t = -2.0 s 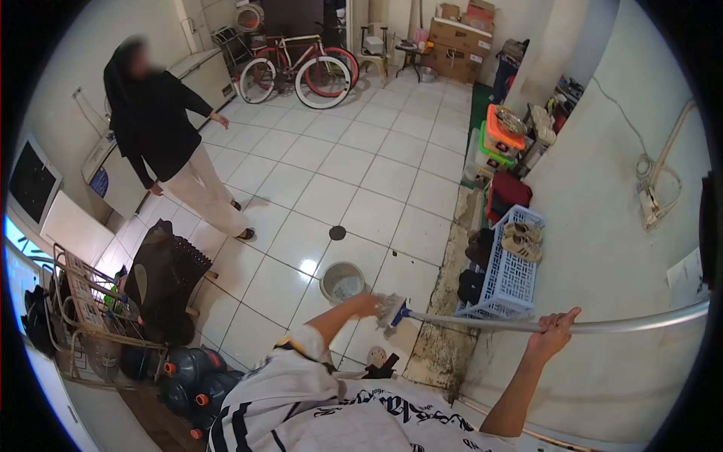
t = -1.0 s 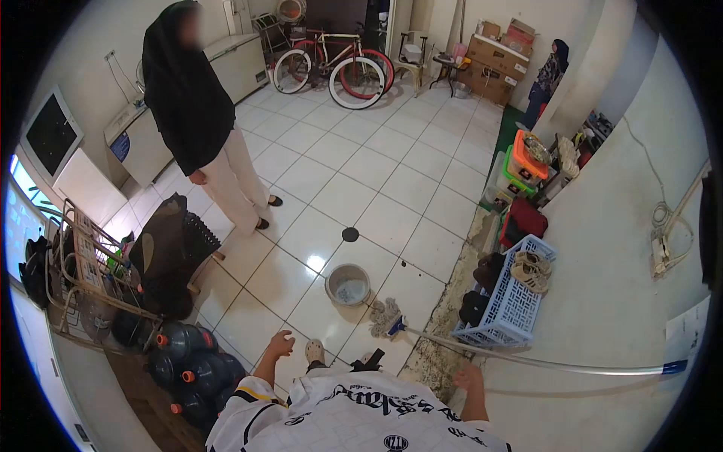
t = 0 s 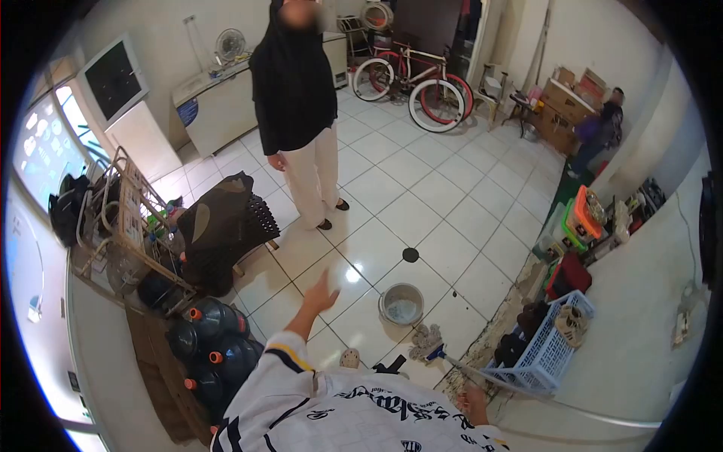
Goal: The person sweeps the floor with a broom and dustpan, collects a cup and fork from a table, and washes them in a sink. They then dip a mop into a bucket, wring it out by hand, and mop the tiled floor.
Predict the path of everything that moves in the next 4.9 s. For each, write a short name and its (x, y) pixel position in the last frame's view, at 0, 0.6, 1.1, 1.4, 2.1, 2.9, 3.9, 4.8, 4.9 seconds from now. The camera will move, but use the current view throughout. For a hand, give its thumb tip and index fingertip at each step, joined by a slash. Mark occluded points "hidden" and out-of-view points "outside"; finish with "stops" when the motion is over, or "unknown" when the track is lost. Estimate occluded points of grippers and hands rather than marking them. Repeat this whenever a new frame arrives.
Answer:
left hand: (337, 292)/(324, 269) (291, 331)/(290, 327) (308, 323)/(307, 319) (290, 347)/(291, 348) (294, 339)/(294, 338) (367, 325)/(369, 316) (399, 345)/(403, 342) (472, 354)/(470, 351) (475, 360)/(474, 357)
right hand: (468, 384)/(463, 392) (445, 393)/(443, 396) (434, 406)/(429, 410) (434, 405)/(432, 408) (431, 391)/(430, 394) (448, 367)/(448, 368) outside outside outside

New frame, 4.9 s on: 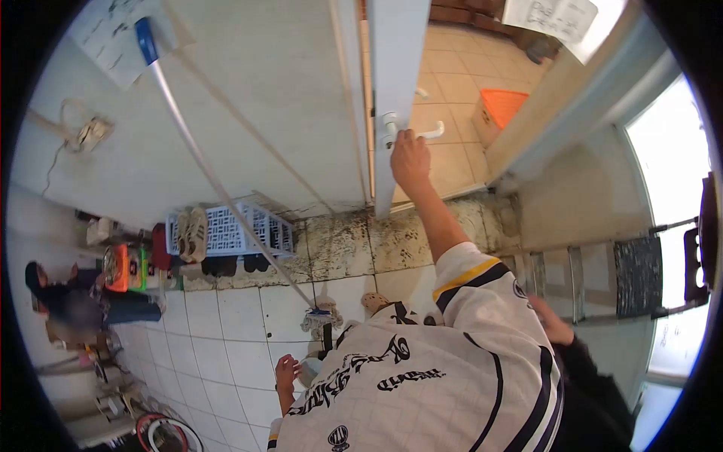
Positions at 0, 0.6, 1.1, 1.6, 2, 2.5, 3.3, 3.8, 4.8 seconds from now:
string mop with silver handle and blue grip: (215, 184) (215, 184) (234, 206) (270, 222) (322, 310) (466, 81) (478, 10) outside outside
white-framed glass door: (463, 102) (505, 172) (562, 252) (549, 31) stops
left hand: (291, 358)/(290, 356) (250, 272)/(243, 262) (255, 225)/(256, 225) (298, 249)/(292, 265) (358, 309)/(331, 324) (527, 85)/(499, 109) (498, 14)/(492, 21) outside outside
right hand: (399, 145)/(402, 141) (455, 254)/(469, 232) (499, 322)/(524, 304) (438, 337)/(457, 328) (376, 323)/(383, 304) (430, 159)/(432, 180) (471, 48)/(476, 50) (487, 36)/(490, 39) outside

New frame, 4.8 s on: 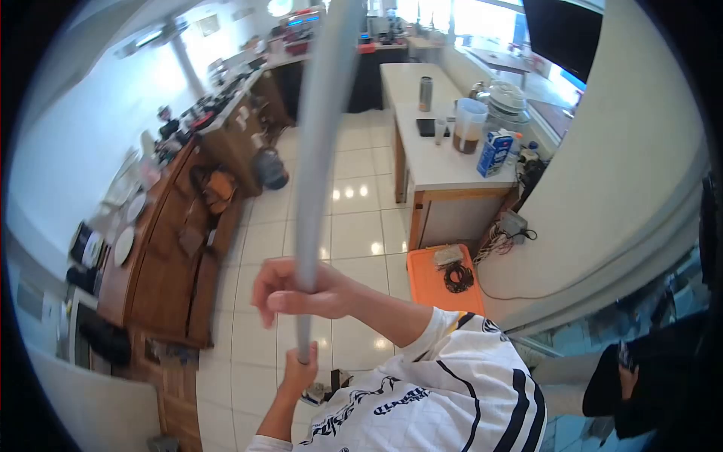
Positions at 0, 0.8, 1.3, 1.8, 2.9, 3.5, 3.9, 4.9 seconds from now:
string mop with silver handle and blue grip: (304, 322) (290, 217) (291, 243) hidden (304, 258) (287, 264) (344, 334) (363, 283)
left hand: (316, 347)/(313, 361) (298, 247)/(293, 247) (314, 270)/(312, 268) unknown
right hand: (278, 307)/(263, 300) (376, 155)/(357, 148) (372, 254)/(400, 238) unknown

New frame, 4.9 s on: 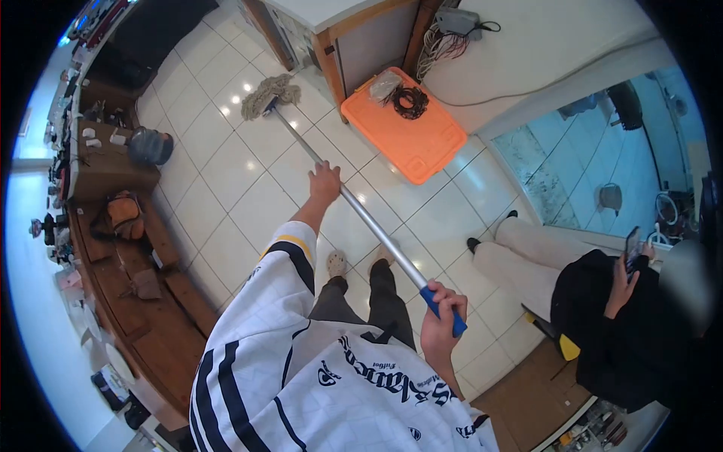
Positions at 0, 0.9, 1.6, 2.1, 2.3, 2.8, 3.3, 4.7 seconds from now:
string mop with silver handle and blue grip: (337, 184) (405, 209) (493, 330) (335, 268) (292, 266) (531, 267) (516, 257) (453, 279)
left hand: (343, 184)/(339, 174) (390, 219)/(383, 215) (504, 361)/(500, 356) (349, 268)/(350, 263) (301, 259)/(296, 256) (556, 286)/(557, 281) (553, 265)/(549, 263) (503, 277)/(501, 273)
right hand: (452, 303)/(453, 307) (510, 342)/(502, 347) unknown

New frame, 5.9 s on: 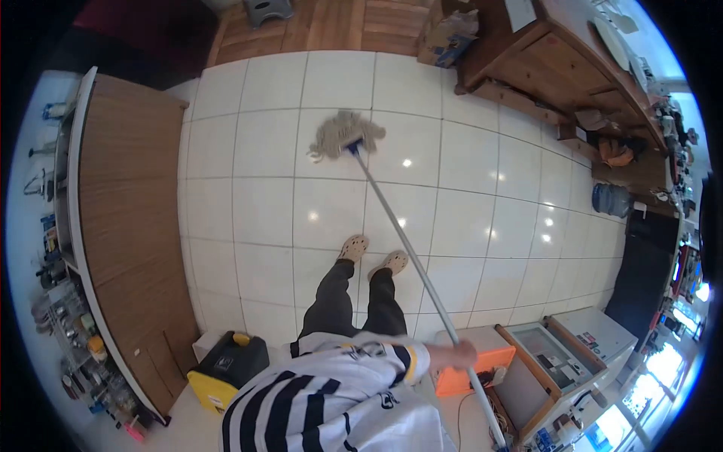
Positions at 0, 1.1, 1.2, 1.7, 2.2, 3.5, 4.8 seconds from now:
string mop with silver handle and blue grip: (429, 288) (380, 279) (368, 259) (236, 147) (363, 268) (429, 356) (536, 333)
left hand: (457, 364)/(460, 361) (427, 369)/(429, 365) (411, 333)/(411, 329) (233, 254)/(231, 250) (261, 351)/(260, 351) (444, 393)/(443, 389) (548, 370)/(547, 362)
right hand: (503, 440)/(516, 432) (495, 422)/(492, 430) (481, 390)/(474, 397) (290, 220)/(293, 209) (488, 402)/(499, 391) outside unknown

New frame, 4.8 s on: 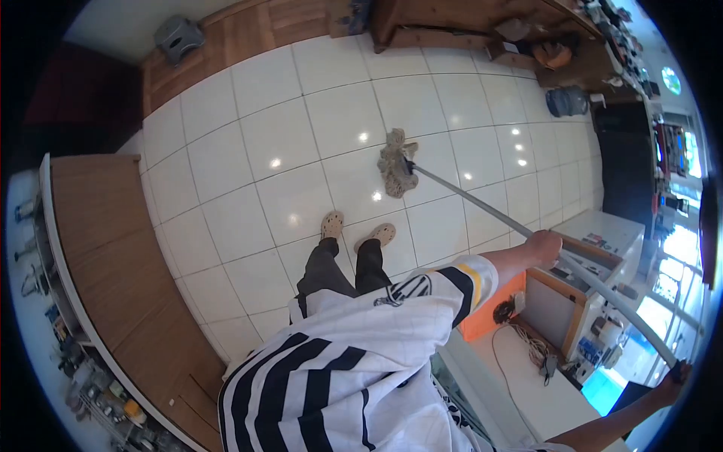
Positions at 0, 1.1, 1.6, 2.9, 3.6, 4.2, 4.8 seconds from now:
string mop with silver handle and blue grip: (525, 233) (392, 264) (477, 263) (364, 318) (306, 360) (355, 336) (276, 400)
left hand: (551, 261)/(546, 254) (429, 262)/(423, 257) (517, 287)/(516, 282) (401, 317)/(401, 313) (328, 326)/(328, 325) (389, 330)/(385, 326) (296, 352)/(295, 359)

